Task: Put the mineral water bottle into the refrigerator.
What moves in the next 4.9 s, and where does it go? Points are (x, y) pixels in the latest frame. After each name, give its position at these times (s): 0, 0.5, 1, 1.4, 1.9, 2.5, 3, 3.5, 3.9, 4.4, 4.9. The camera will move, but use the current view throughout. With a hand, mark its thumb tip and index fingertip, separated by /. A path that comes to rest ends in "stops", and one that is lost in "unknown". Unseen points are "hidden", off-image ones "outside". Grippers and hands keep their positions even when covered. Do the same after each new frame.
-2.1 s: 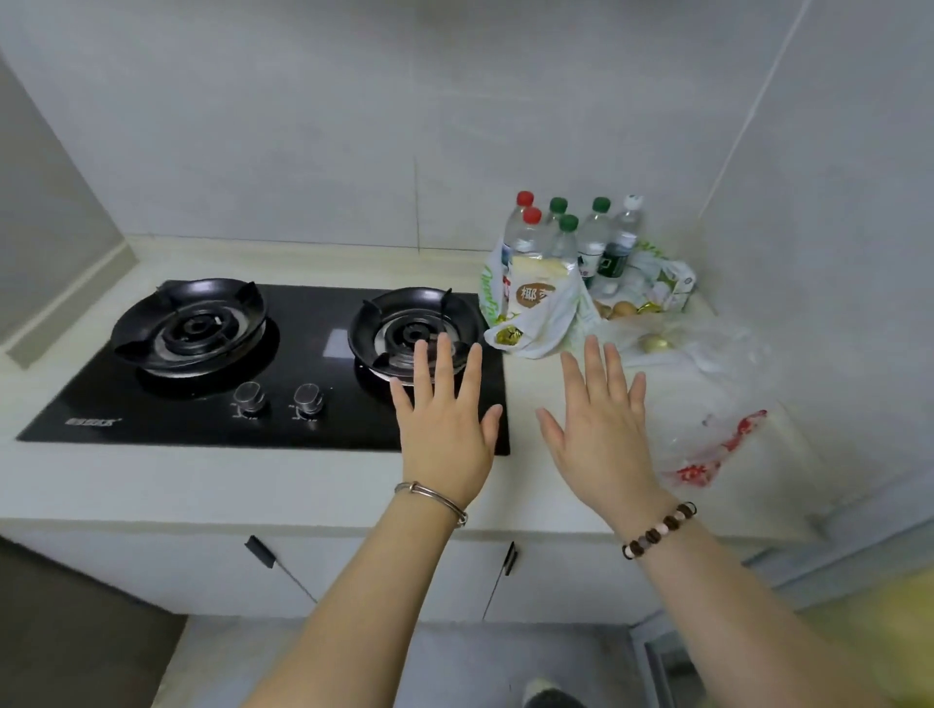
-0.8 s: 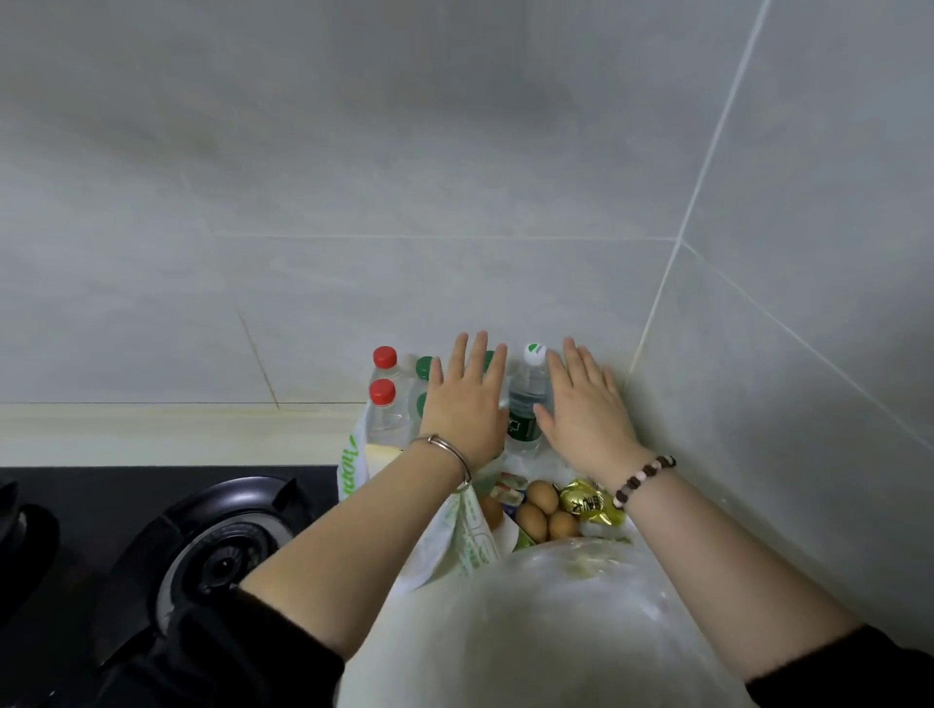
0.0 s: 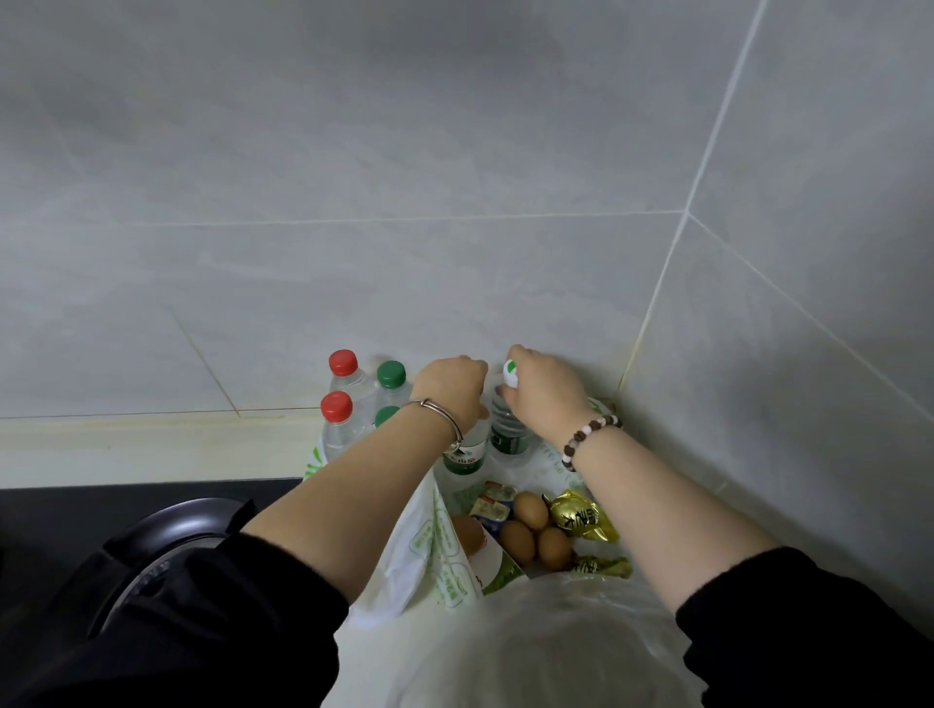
green-capped water bottle: (466, 435) (481, 432) (480, 448) (318, 558) outside hidden hidden hidden hidden hidden hidden
white-capped water bottle with dark green label: (508, 419) (526, 431) (550, 468) (377, 614) outside hidden hidden hidden hidden hidden hidden
left hand: (486, 400)/(470, 377) (477, 402)/(486, 392) (469, 420)/(477, 390) (227, 605)/(233, 550) unknown
right hand: (499, 381)/(515, 370) (525, 392)/(536, 385) (540, 389)/(544, 382) (314, 562)/(338, 527) unknown

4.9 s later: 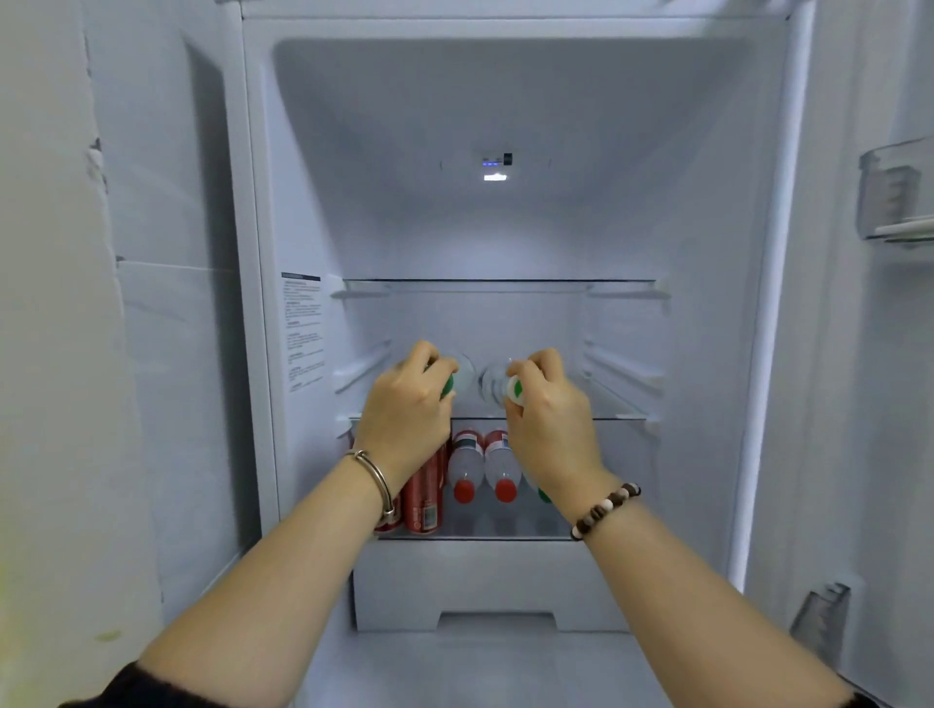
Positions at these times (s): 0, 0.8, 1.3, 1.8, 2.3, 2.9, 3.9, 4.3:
green-capped water bottle: (454, 378) (426, 378) (417, 373) (401, 369) (412, 366) (392, 362) stops
white-capped water bottle with dark green label: (499, 384) (474, 382) (456, 375) (446, 372) (451, 370) (427, 365) stops
left hand: (444, 404)/(447, 378) (428, 405)/(425, 388) (438, 392)/(430, 361) (409, 380)/(389, 370) (411, 394)/(423, 357) (396, 377)/(399, 367) (388, 391)/(397, 385) (393, 381)/(399, 374)
right hand: (519, 403)/(514, 385) (496, 400)/(501, 384) (473, 394)/(472, 359) (462, 389)/(464, 358) (462, 383)/(469, 358) (432, 377)/(443, 353) (418, 379)/(432, 350) (420, 378)/(430, 353)

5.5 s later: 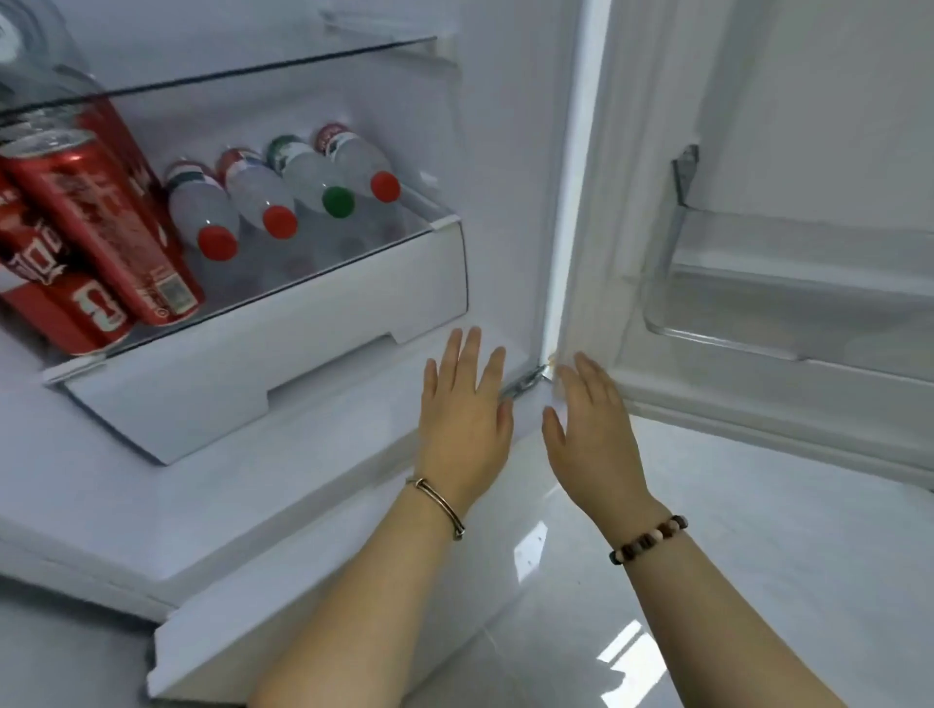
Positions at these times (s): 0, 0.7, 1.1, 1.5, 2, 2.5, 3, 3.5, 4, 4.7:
left hand: (499, 401)/(495, 351) outside unknown
right hand: (549, 407)/(560, 365) outside unknown

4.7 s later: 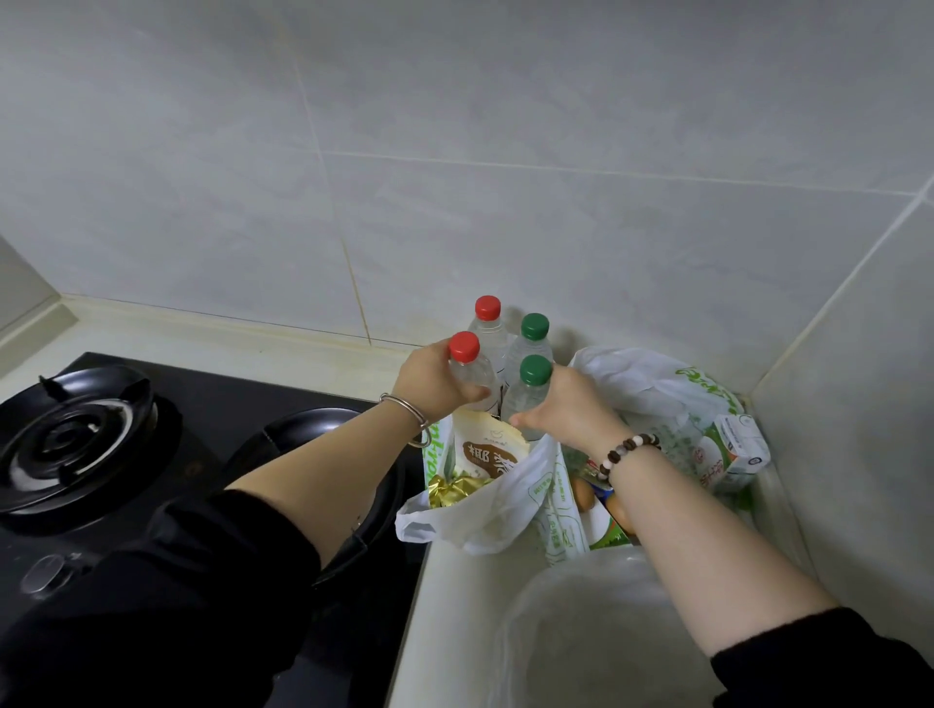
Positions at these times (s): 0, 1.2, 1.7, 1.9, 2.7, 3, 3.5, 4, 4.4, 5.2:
red-capped water bottle: (473, 382) (390, 372) (245, 453) (87, 525) hidden hidden hidden hidden hidden hidden
green-capped water bottle: (524, 403) (523, 392) (338, 411) (178, 498) hidden hidden hidden hidden hidden hidden
left hand: (491, 389)/(475, 360) (398, 367)/(358, 337) (235, 444)/(189, 425) (54, 525)/outside unknown
right hand: (505, 420)/(518, 387) (500, 382)/(522, 354) (300, 402)/(325, 357) (103, 497)/(141, 437) unknown

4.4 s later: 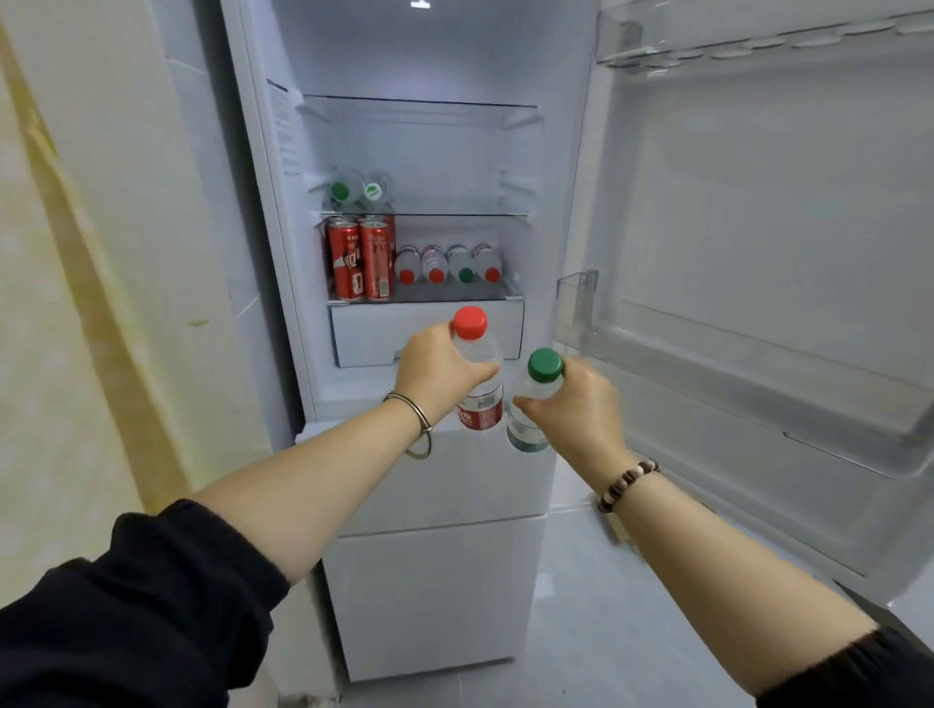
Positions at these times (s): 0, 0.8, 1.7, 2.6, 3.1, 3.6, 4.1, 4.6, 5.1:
red-capped water bottle: (477, 372) (443, 218) (422, 197) (409, 192) (411, 190) (404, 186) (405, 186) (402, 181) (404, 189)
green-capped water bottle: (534, 404) (480, 244) (455, 173) (452, 187) (440, 191) stops
left hand: (498, 360)/(479, 351) (457, 211)/(441, 185) (423, 200)/(419, 171) (427, 205)/(416, 174) (418, 192)/(414, 175) (405, 191)/(403, 176) (407, 191)/(403, 175) (398, 186)/(398, 182) (440, 262)/(450, 245)
right hand: (516, 393)/(536, 373) (467, 227)/(477, 218) (432, 165)/(444, 149) (436, 186)/(460, 164) (434, 195)/(440, 190) (427, 193)/(432, 198) (429, 193)/(441, 194) (430, 198)/(436, 204) (465, 261)/(477, 246)

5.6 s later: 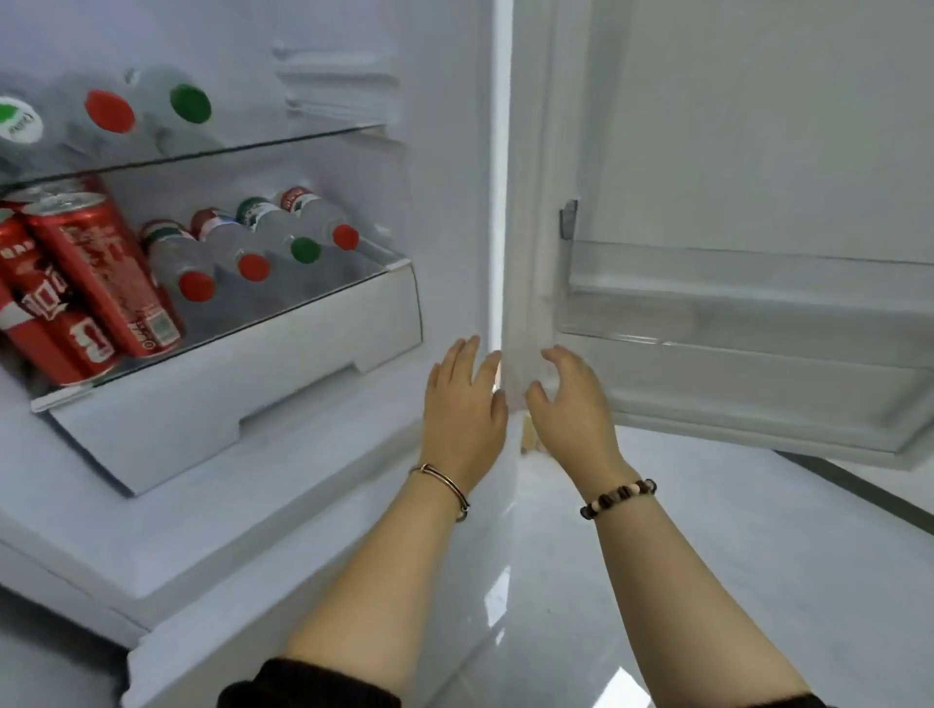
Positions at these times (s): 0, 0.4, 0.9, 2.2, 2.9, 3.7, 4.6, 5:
left hand: (497, 392)/(495, 362) (846, 495)/(822, 424) outside unknown
right hand: (535, 378)/(543, 343) (884, 510)/(917, 470) outside unknown

